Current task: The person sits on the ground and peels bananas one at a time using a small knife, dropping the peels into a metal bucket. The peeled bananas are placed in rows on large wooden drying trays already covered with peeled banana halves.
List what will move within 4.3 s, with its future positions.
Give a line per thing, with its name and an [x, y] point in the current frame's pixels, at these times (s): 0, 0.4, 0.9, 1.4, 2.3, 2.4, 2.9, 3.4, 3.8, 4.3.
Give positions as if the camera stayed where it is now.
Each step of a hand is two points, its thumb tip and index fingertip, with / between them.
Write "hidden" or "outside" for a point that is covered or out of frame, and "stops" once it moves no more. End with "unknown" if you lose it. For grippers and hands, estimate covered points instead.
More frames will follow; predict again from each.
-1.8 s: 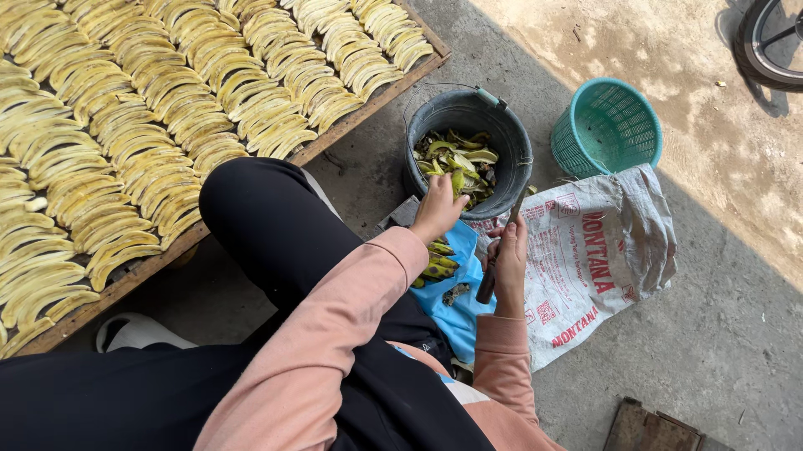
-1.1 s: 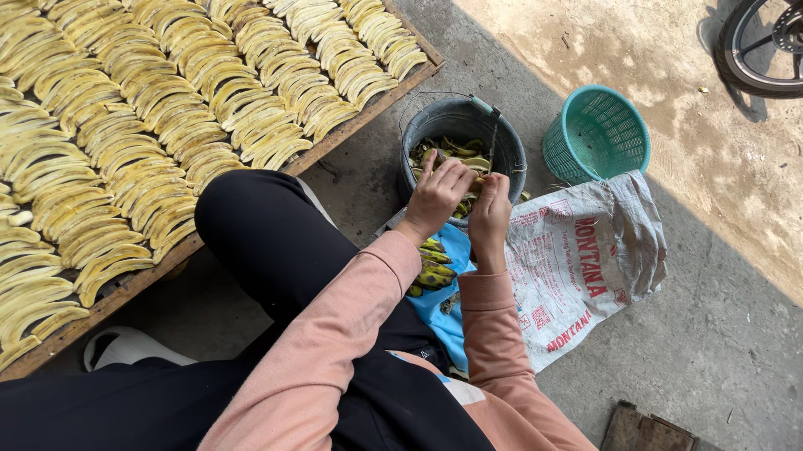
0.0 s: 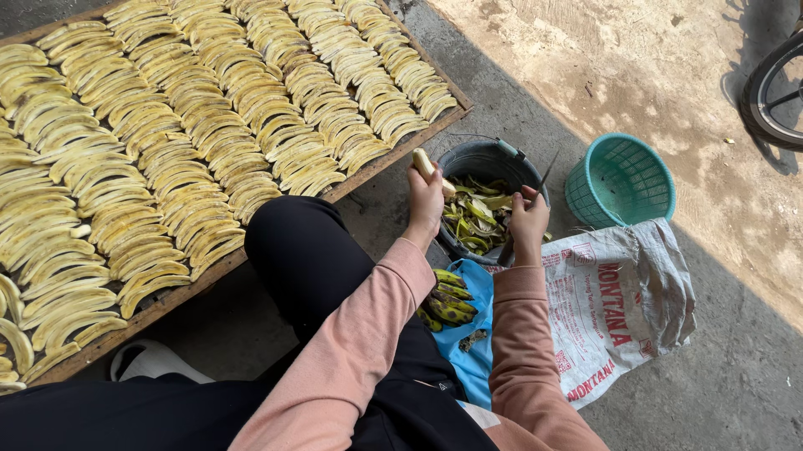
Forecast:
small knife with dark handle: [533, 200] [501, 191] [512, 194] [522, 208] [476, 216] [489, 207] [428, 213] [427, 213] [430, 202] hidden
single small banana: [433, 174] [467, 191] [480, 191] [437, 181] [458, 160] [430, 170] [417, 180] [418, 184] [424, 178] [395, 161]
left hand: [442, 171]/[432, 162] [478, 196]/[467, 181] [479, 186]/[477, 176] [439, 167]/[434, 162] [438, 163]/[431, 147] [423, 157]/[416, 144] [392, 144]/[413, 141] [390, 136]/[413, 135] [400, 140]/[424, 141] [368, 123]/[400, 115]
right hand: [514, 189]/[517, 185] [481, 184]/[480, 185] [502, 184]/[495, 190] [503, 198]/[509, 190] [479, 204]/[471, 179] [485, 201]/[475, 174] [433, 220]/[429, 192] [432, 222]/[427, 194] [433, 207]/[433, 178] [399, 171]/[396, 135]

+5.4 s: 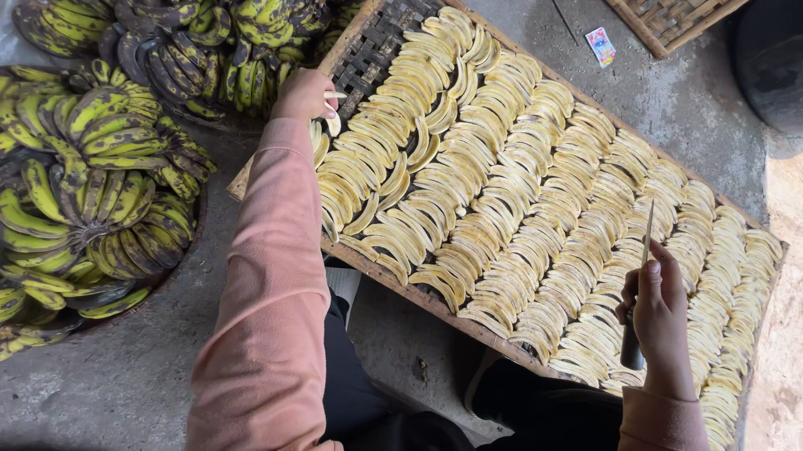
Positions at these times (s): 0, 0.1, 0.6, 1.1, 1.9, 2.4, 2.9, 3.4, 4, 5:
small knife with dark handle: [641, 282] [639, 281] [630, 281] [623, 287] [609, 285] [665, 314] outside outside outside outside
single small banana: [331, 110] [334, 111] [342, 97] [317, 78] [335, 111] [336, 112] hidden hidden hidden hidden
left hand: [336, 118]/[338, 103] [335, 122]/[341, 109] [358, 93]/[342, 73] [337, 65]/[317, 56] [340, 95]/[335, 92] [327, 96]/[324, 90] [749, 424]/[757, 412] outside outside outside
right hand: [652, 262]/[648, 244] [647, 264]/[642, 246] [633, 266]/[629, 246] [627, 270]/[624, 250] [609, 271]/[606, 252] [681, 299]/[672, 276] outside outside outside outside

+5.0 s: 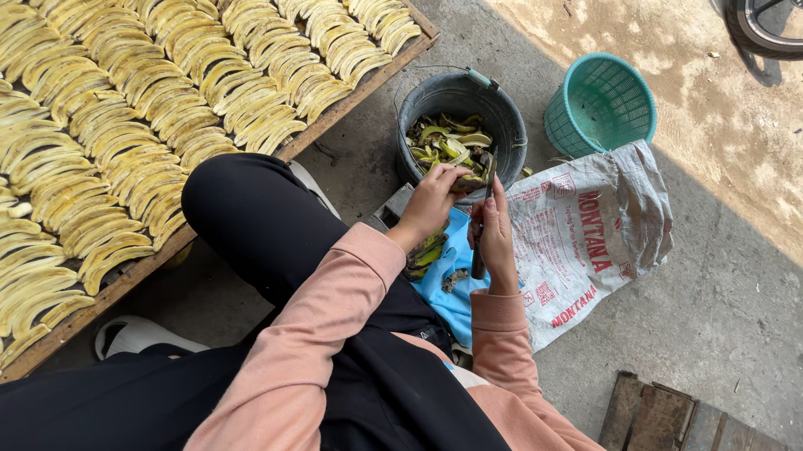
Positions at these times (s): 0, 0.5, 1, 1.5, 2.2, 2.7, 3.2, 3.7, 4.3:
small knife with dark handle: [484, 213] [465, 167] [479, 155] [464, 97] [465, 136] [474, 126] [489, 125] [463, 121] [390, 157]
single small banana: [462, 179] [451, 159] [434, 132] [433, 115] [419, 127] [437, 120] [447, 122] [431, 122] [378, 131]
left hand: [460, 193]/[464, 173] [451, 161]/[458, 141] [434, 133]/[436, 114] [433, 121]/[430, 105] [398, 106]/[409, 107] [447, 131]/[436, 114] [441, 133]/[439, 103] [415, 122]/[419, 104] [339, 80]/[364, 74]
right hand: [488, 200]/[493, 174] [466, 179]/[478, 148] [498, 131]/[472, 149] [436, 113]/[443, 94] [441, 136]/[445, 120] [457, 123]/[459, 126] [468, 122]/[468, 113] [432, 128]/[439, 114] [401, 173]/[393, 139]

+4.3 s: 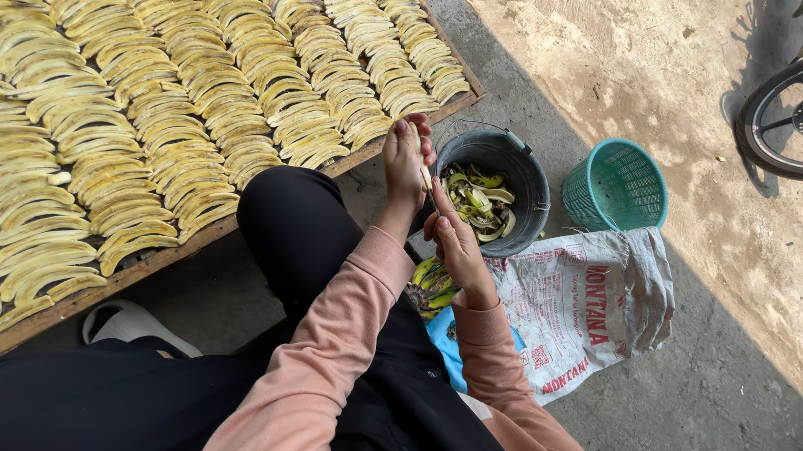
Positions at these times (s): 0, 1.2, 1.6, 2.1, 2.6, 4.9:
small knife with dark handle: [432, 200] hidden [83, 13] [150, 32] [139, 46] hidden
single small banana: [424, 173] [305, 96] outside outside outside outside
left hand: [399, 121]/[423, 120] [259, 53]/[298, 42] outside outside outside outside
right hand: [440, 218]/[437, 183] [312, 113]/[292, 52] [114, 38]/outside [165, 49]/outside [160, 65]/[128, 16] unknown

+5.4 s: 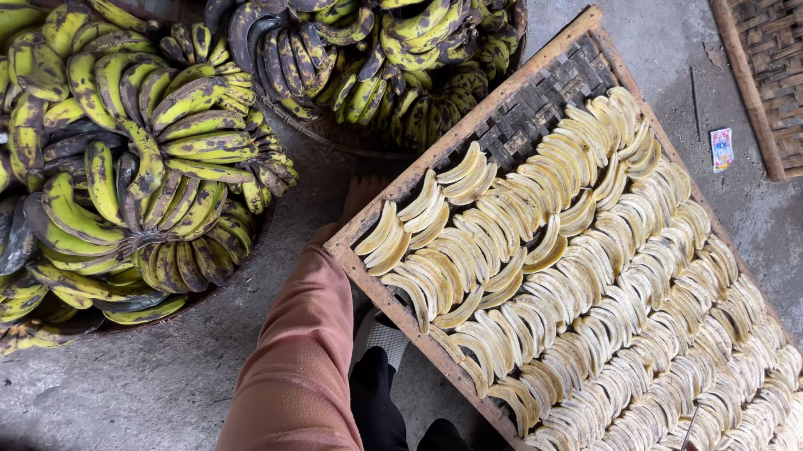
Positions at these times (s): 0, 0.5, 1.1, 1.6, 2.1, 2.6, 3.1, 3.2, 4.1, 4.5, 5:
single small banana: [459, 164] [334, 143] [458, 147] [461, 143] [450, 150] [457, 155] [457, 155] hidden hidden hidden hidden
left hand: [394, 186]/[391, 173] [346, 135]/[346, 123] [455, 133]/[454, 133] [458, 146]/[464, 122] [437, 137]/[429, 121] [425, 117]/[427, 119] outside outside outside outside outside

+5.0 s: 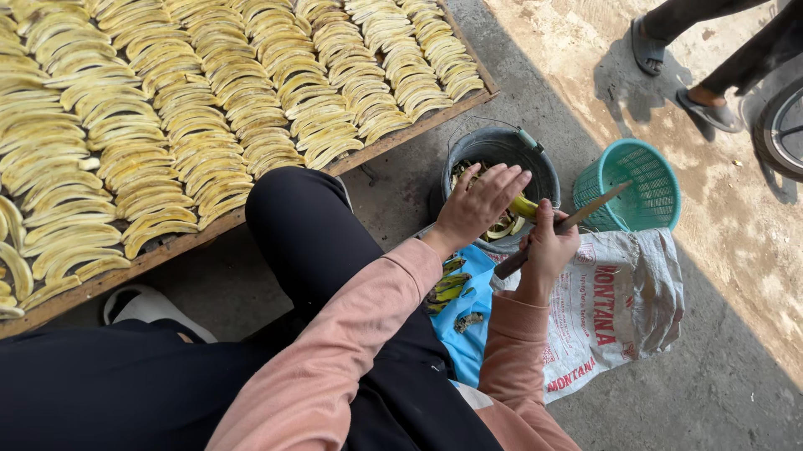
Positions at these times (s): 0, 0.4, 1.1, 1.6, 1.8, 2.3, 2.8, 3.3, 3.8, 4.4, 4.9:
small knife with dark handle: [561, 227] [527, 207] [536, 194] [535, 177] [531, 160] [539, 176] [531, 183] [567, 193] [597, 170] [466, 205] [445, 192]
single small banana: [517, 203] [503, 179] [513, 185] [480, 151] [489, 157] [483, 160] [491, 184] [446, 146] [488, 162] [439, 159] [435, 157]
left hand: [506, 208]/[518, 176] [501, 189]/[505, 162] [503, 187]/[518, 171] [482, 158]/[484, 144] [489, 164]/[492, 148] [488, 160]/[486, 148] [491, 165]/[491, 157] [425, 136]/[424, 133] [489, 163]/[491, 152] [427, 131]/[441, 126] [413, 125]/[430, 124]
right hand: [545, 204]/[545, 214] [537, 194]/[538, 168] [553, 176]/[526, 179] [522, 161]/[527, 154] [508, 153]/[507, 154] [516, 169]/[523, 157] [514, 165]/[509, 169] [551, 172]/[550, 166] [571, 160]/[571, 158] [475, 199]/[478, 168] [450, 208]/[451, 174]

